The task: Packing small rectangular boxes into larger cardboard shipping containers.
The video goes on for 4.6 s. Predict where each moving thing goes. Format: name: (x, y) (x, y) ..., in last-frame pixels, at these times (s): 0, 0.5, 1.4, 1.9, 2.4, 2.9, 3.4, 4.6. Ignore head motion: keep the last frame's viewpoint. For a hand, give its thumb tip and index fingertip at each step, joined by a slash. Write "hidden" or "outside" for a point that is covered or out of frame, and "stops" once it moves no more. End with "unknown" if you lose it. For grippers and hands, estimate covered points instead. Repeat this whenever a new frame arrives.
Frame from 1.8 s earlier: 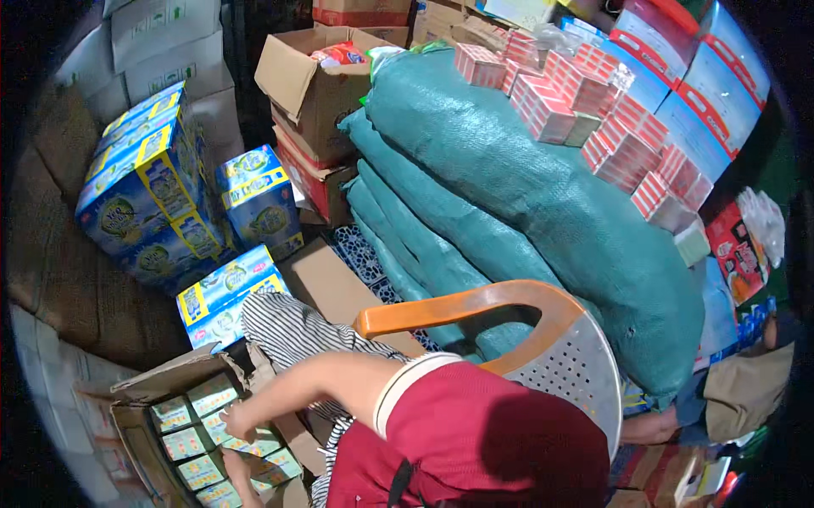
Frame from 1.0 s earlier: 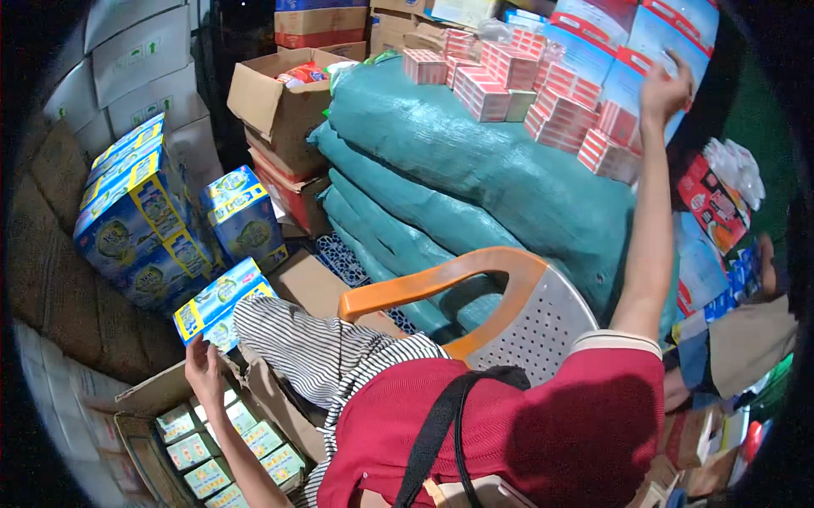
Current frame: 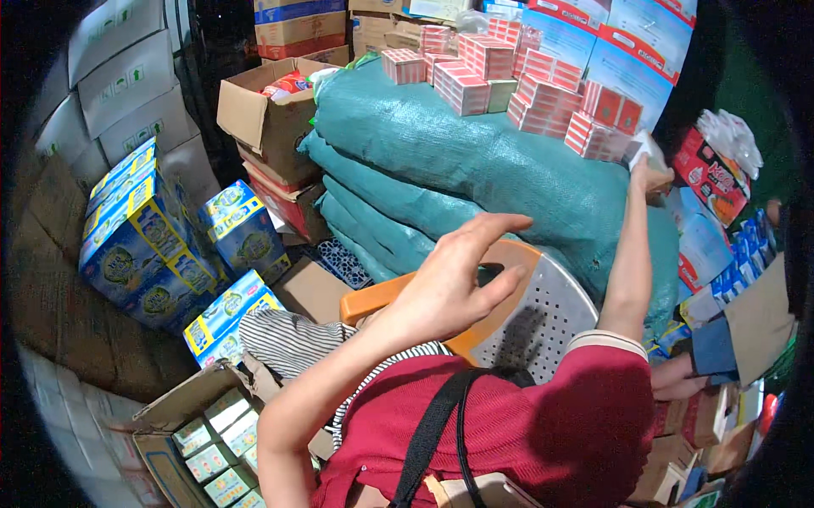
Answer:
light green printed multipack box: (646, 152) (628, 29) (181, 385) (199, 436) (177, 445) (186, 438) (186, 432) (257, 440)
left hand: (521, 274)/(524, 224) (481, 231)/(465, 173) (163, 441)/(156, 430) (187, 462)/(183, 472) (173, 499)/(175, 487) (175, 492)/(177, 481) (175, 486)/(177, 477) (219, 488)/(227, 486)
right hand: (637, 155)/(669, 171) (610, 57)/(653, 59) (204, 418)/(155, 391) (208, 445)/(169, 439) (223, 420)/(204, 415) (256, 430)/(241, 422) (274, 451)/(254, 443) (248, 432)/(221, 445)

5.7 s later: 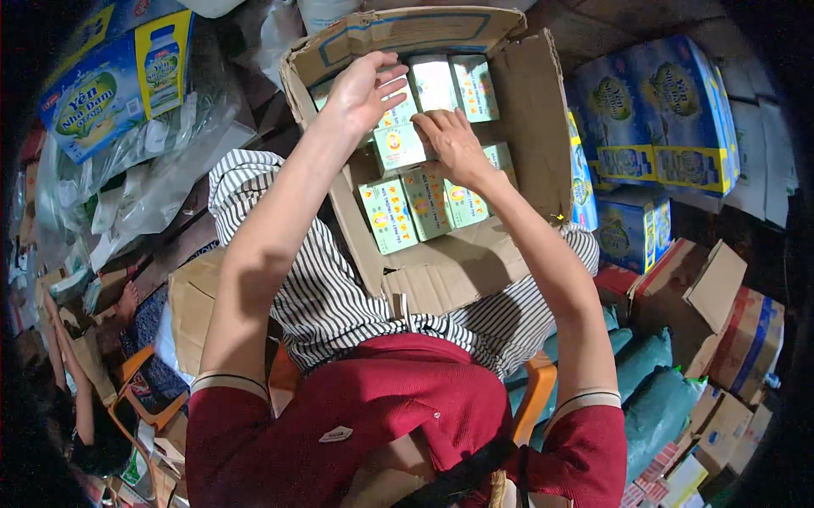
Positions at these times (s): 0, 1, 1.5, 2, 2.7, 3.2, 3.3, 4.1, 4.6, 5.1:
light green printed multipack box: (403, 146) (399, 157) (404, 154) (395, 154) (402, 153) (383, 163) stops
left hand: (388, 59)/(394, 60) (408, 71)/(415, 69) (385, 68)/(390, 68) (408, 102)/(400, 92) (382, 196)/(361, 167) (357, 106)/(310, 98) (348, 101)/(303, 98) (389, 126)/(398, 92) (368, 143)/(404, 111) (369, 146)/(400, 98)
right hand: (432, 163)/(417, 120) (414, 165)/(407, 128) (421, 151)/(444, 143) (414, 157)/(435, 148) (408, 155)/(429, 143) (407, 130)/(422, 146) (395, 130)/(415, 143) (390, 140)/(416, 141) (397, 141)/(420, 139) (398, 142)/(422, 135)

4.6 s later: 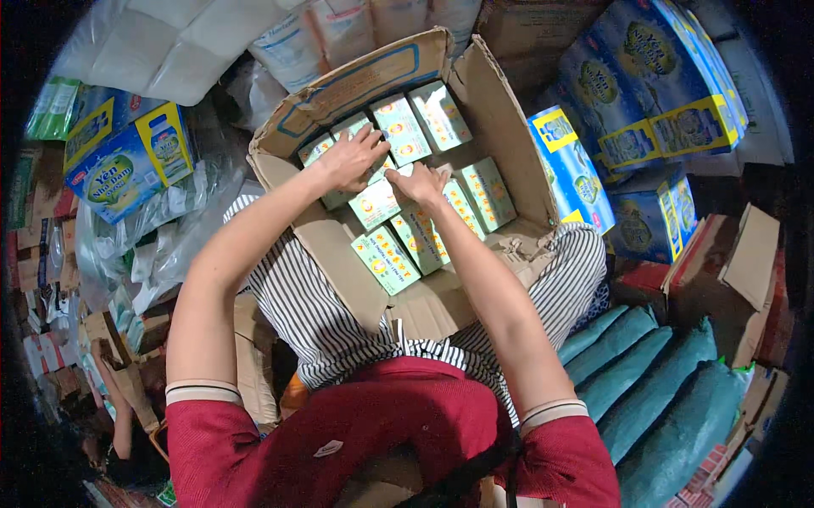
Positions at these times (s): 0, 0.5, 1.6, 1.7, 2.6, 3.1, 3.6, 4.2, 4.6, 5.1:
light green printed multipack box: (379, 202) (381, 201) (384, 202) (395, 198) (378, 198) (359, 212) (358, 212) (364, 211) (368, 210) (372, 208)
left hand: (359, 182)/(385, 146) (361, 185)/(380, 135) (362, 181)/(401, 127) (373, 178)/(409, 122) (342, 209)/(373, 142) (334, 183)/(376, 138) (337, 206)/(375, 140) (445, 168)/(459, 155) (433, 154)/(450, 143) (434, 153)/(452, 140)
right hand: (386, 176)/(413, 169) (388, 176)/(414, 165) (395, 162)/(428, 151) (409, 157)/(424, 148) (372, 218)/(416, 165) (368, 226)/(393, 178) (373, 234)/(394, 188) (454, 193)/(467, 163) (452, 190)/(465, 167) (454, 182)/(456, 160)

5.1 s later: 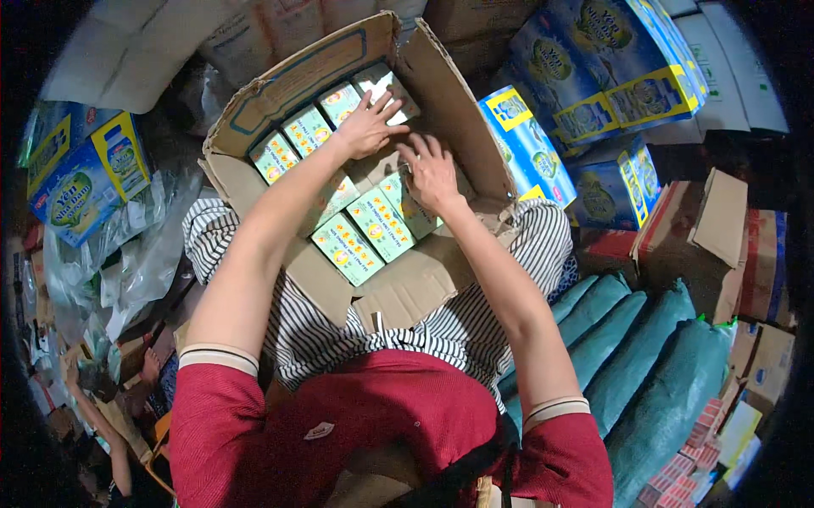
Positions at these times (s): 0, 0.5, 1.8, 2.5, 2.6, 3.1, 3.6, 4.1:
cardboard carton of green boxes: (361, 171) (361, 171) (361, 171) (361, 171) (361, 171) (361, 171) (361, 171) (366, 187)
left hand: (389, 140)/(406, 126) (388, 136)/(404, 126) (515, 122)/(518, 117) (614, 392)/(625, 383) (610, 385)/(622, 375) (588, 371)/(600, 359) (531, 278)/(546, 259) (242, 180)/(188, 165)
right hand: (410, 167)/(411, 145) (406, 175)/(407, 162) (442, 191)/(452, 177) (675, 497)/(704, 478) unknown

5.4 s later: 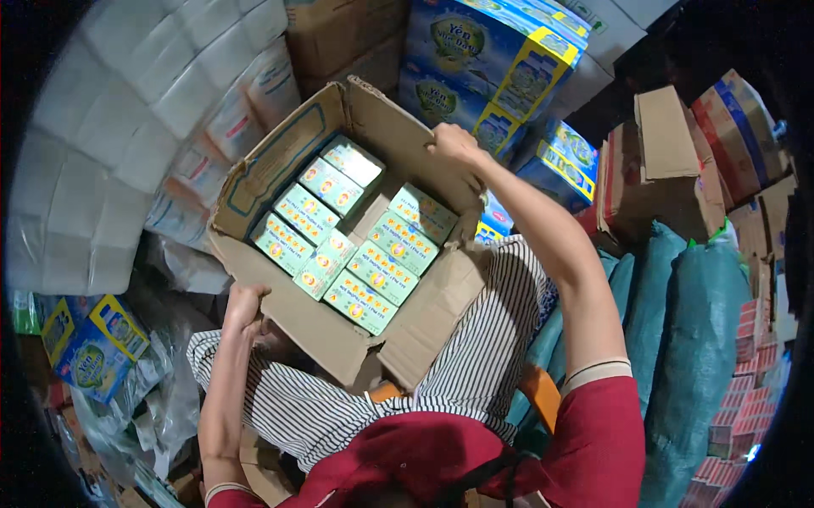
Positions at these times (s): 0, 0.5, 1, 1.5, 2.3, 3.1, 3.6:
cardboard carton of green boxes: (352, 232) (341, 242) (355, 233) (330, 249) (352, 234) (349, 246) (349, 246)
empty brown cardboard carton: (265, 464) (265, 464) (265, 464) (265, 464) (265, 464) (162, 498) (155, 488)
left hand: (265, 285)/(266, 278) (283, 292)/(286, 278) (303, 273)/(306, 266) (288, 255)/(271, 253) (196, 482)/(166, 457) (166, 450)/(149, 432) (174, 436)/(153, 419)
right hand: (429, 151)/(432, 143) (432, 155)/(433, 150) (445, 167)/(457, 160) (321, 289)/(330, 281) (348, 249)/(354, 240) (172, 448)/(142, 430) (185, 428)/(162, 407)

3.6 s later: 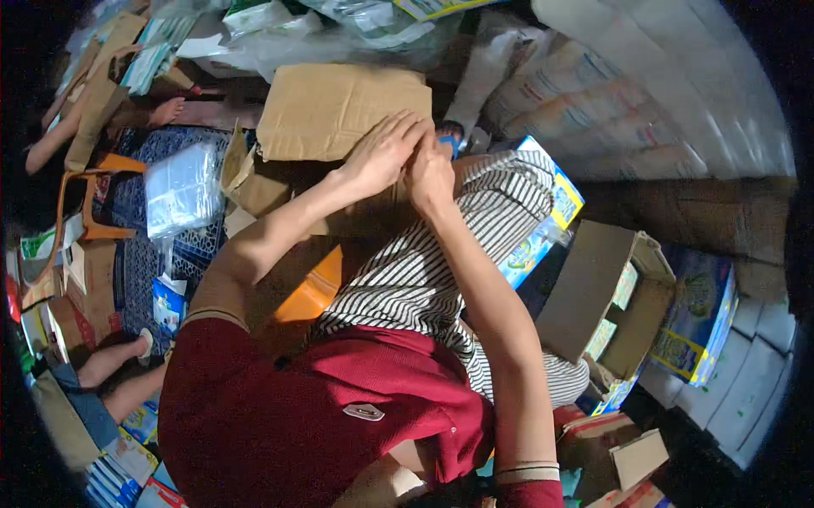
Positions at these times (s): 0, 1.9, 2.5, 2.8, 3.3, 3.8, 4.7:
empty brown cardboard carton: (328, 159) (590, 250) (544, 225) (544, 222) (561, 240) (565, 240) (576, 268)
right hand: (410, 163)/(429, 125) (725, 334)/(726, 317) (651, 211)/(671, 203) (604, 264)/(620, 261) (601, 296)/(610, 294) (603, 298)/(611, 294) (595, 283)/(601, 282)

